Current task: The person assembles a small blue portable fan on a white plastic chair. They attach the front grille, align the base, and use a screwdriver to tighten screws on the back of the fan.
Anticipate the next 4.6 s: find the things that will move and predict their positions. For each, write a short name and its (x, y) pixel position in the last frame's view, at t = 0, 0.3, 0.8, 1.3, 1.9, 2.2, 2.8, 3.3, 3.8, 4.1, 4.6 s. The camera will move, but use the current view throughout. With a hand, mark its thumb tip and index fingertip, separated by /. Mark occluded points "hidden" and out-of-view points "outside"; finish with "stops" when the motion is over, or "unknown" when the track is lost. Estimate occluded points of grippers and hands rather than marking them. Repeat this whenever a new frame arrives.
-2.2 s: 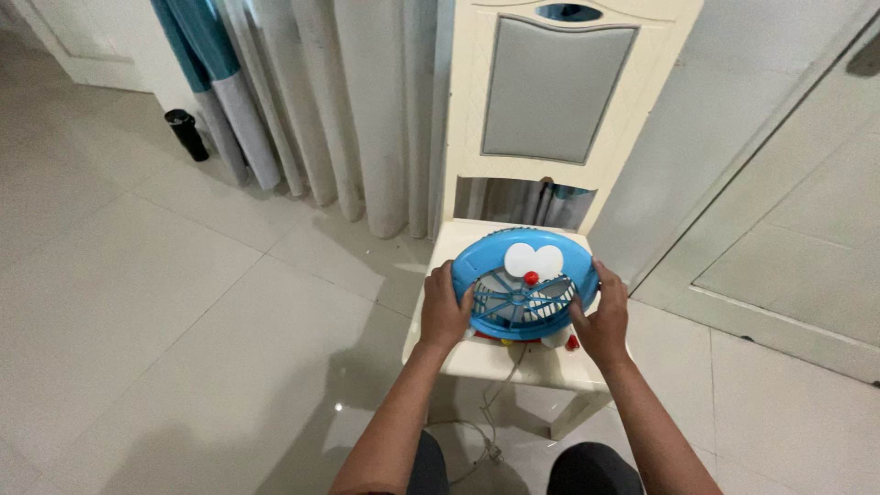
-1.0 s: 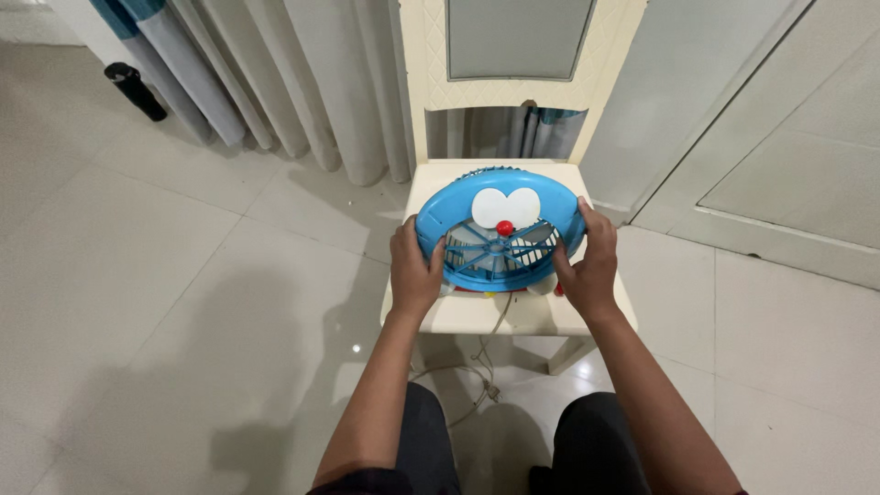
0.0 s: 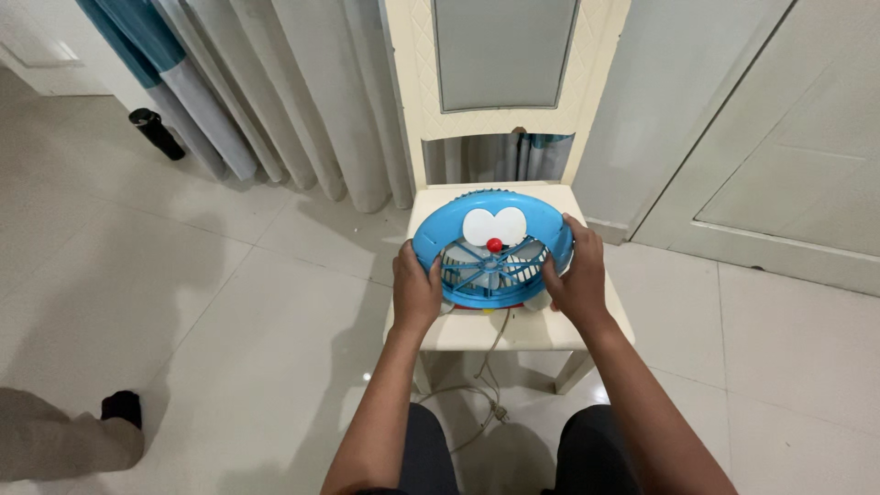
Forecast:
left hand: (438, 259)/(411, 240) (438, 257)/(414, 236) (484, 263)/(495, 219) (475, 233)/(485, 206) (459, 233)/(457, 193) (456, 234)/(459, 189) (459, 242)/(431, 194) (453, 312)/(429, 294) (457, 301)/(435, 290) (454, 303)/(429, 285) (454, 300)/(429, 281)
right hand: (548, 257)/(566, 215) (531, 254)/(542, 199) (512, 249)/(513, 193) (526, 239)/(515, 193) (509, 243)/(499, 209) (505, 237)/(502, 208) (509, 249)/(510, 213) (478, 324)/(476, 313) (467, 311)/(461, 290) stops

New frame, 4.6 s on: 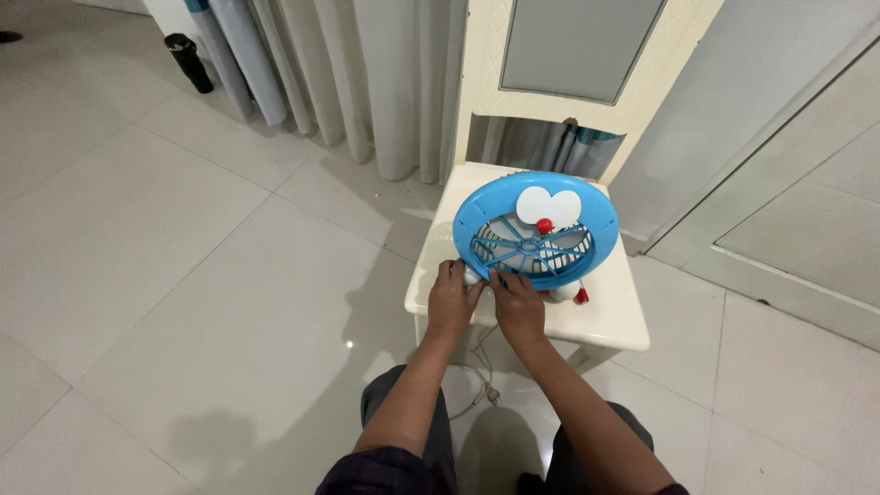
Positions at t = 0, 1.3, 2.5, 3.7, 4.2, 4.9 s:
right hand: (498, 289)/(492, 271) (496, 287)/(490, 270) (543, 296)/(576, 278) (549, 289)/(576, 274) (547, 287)/(565, 278) (552, 287)/(582, 276)

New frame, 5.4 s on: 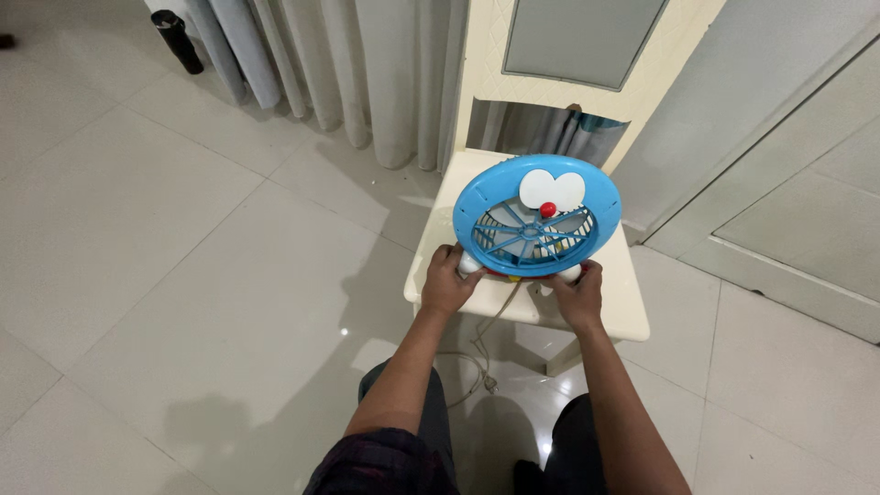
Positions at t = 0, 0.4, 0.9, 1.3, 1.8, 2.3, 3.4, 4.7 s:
red and yellow screwdriver: hidden hidden hidden (598, 253) hidden hidden (591, 264) (597, 298)
left hand: (484, 273)/(464, 242) (484, 274)/(464, 243) (482, 272)/(463, 244) (478, 276)/(462, 247) (475, 274)/(461, 247) (476, 270)/(458, 250) (468, 276)/(456, 250) (501, 214)/(475, 214)
right hand: (546, 275)/(579, 264) (555, 275)/(582, 263) (546, 279)/(580, 263) (545, 280)/(576, 254) (544, 283)/(574, 258) (580, 260)/(582, 250) (590, 272)/(593, 263) (485, 303)/(505, 276)

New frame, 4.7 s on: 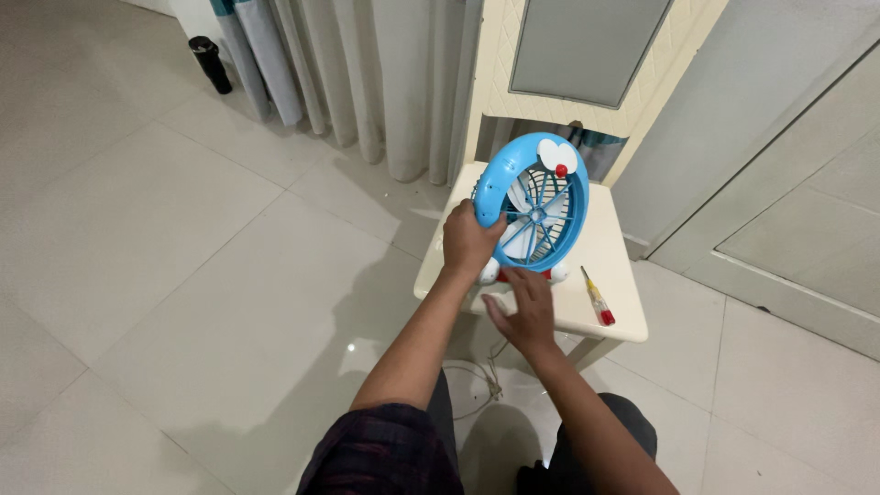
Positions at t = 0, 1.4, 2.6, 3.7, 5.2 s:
blue cartoon-face portable fan: (531, 208) (527, 206) (509, 206) (511, 206) (498, 203)
left hand: (503, 215)/(479, 215) (495, 221)/(475, 225) (481, 226)/(466, 237) (485, 234)/(469, 243) (475, 228)/(452, 225)
right hand: (487, 298)/(507, 272) (485, 291)/(482, 271) (476, 287)/(504, 271) (483, 278)/(511, 280) (493, 295)/(493, 266)

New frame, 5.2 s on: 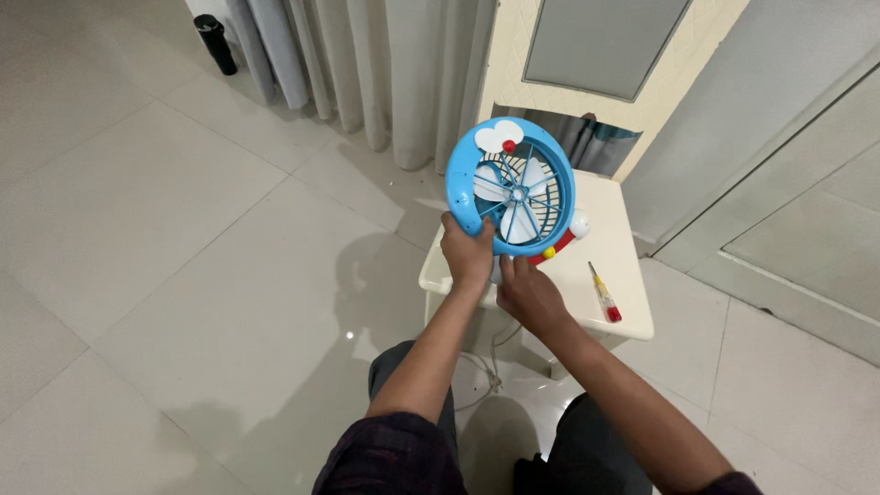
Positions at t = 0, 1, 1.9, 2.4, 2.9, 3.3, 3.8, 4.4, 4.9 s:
left hand: (488, 219)/(464, 215) (487, 222)/(461, 222) (483, 230)/(459, 227) (491, 231)/(466, 230) (499, 231)/(472, 224) (504, 230)/(477, 222) (476, 221)/(452, 219) stops
right hand: (504, 288)/(505, 258) (502, 293)/(515, 255) (497, 278)/(525, 268) (496, 279)/(528, 270) (496, 277)/(530, 272) (499, 274)/(531, 272) (502, 288)/(515, 257) (509, 286)/(504, 254) (503, 287)/(500, 254)

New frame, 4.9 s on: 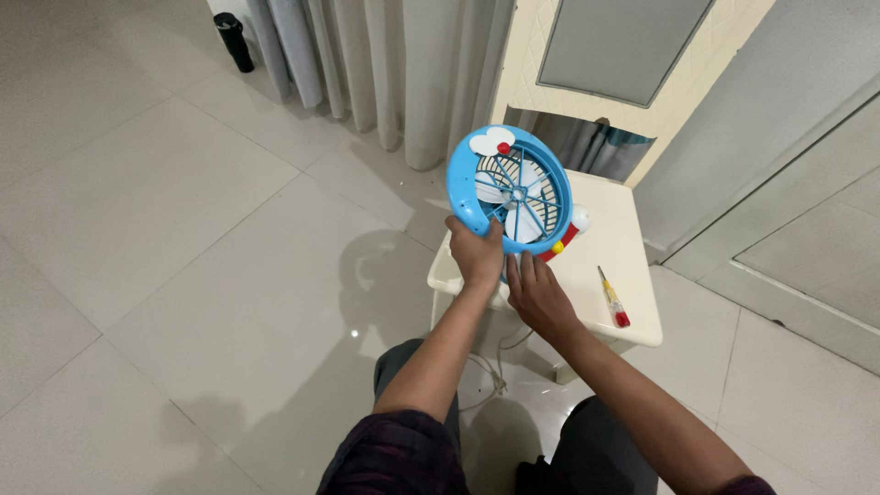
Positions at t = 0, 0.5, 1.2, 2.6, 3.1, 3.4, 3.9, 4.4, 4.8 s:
blue cartoon-face portable fan: (513, 197) (511, 199) (531, 202) (519, 206) (515, 198) (511, 201) (513, 202) stops
left hand: (496, 220)/(469, 219) (498, 220)/(468, 221) (515, 233)/(484, 223) (504, 211)/(474, 204) (507, 209)/(468, 195) (511, 208)/(476, 200) (498, 214)/(466, 206) (510, 234)/(480, 229) (514, 237)/(482, 231)
right hand: (514, 288)/(513, 254) (514, 291)/(517, 256) (508, 284)/(537, 279) (508, 288)/(518, 242) (512, 286)/(516, 247) (515, 287)/(517, 249) (506, 292)/(514, 255) (511, 299)/(533, 266) (511, 297)/(535, 268)

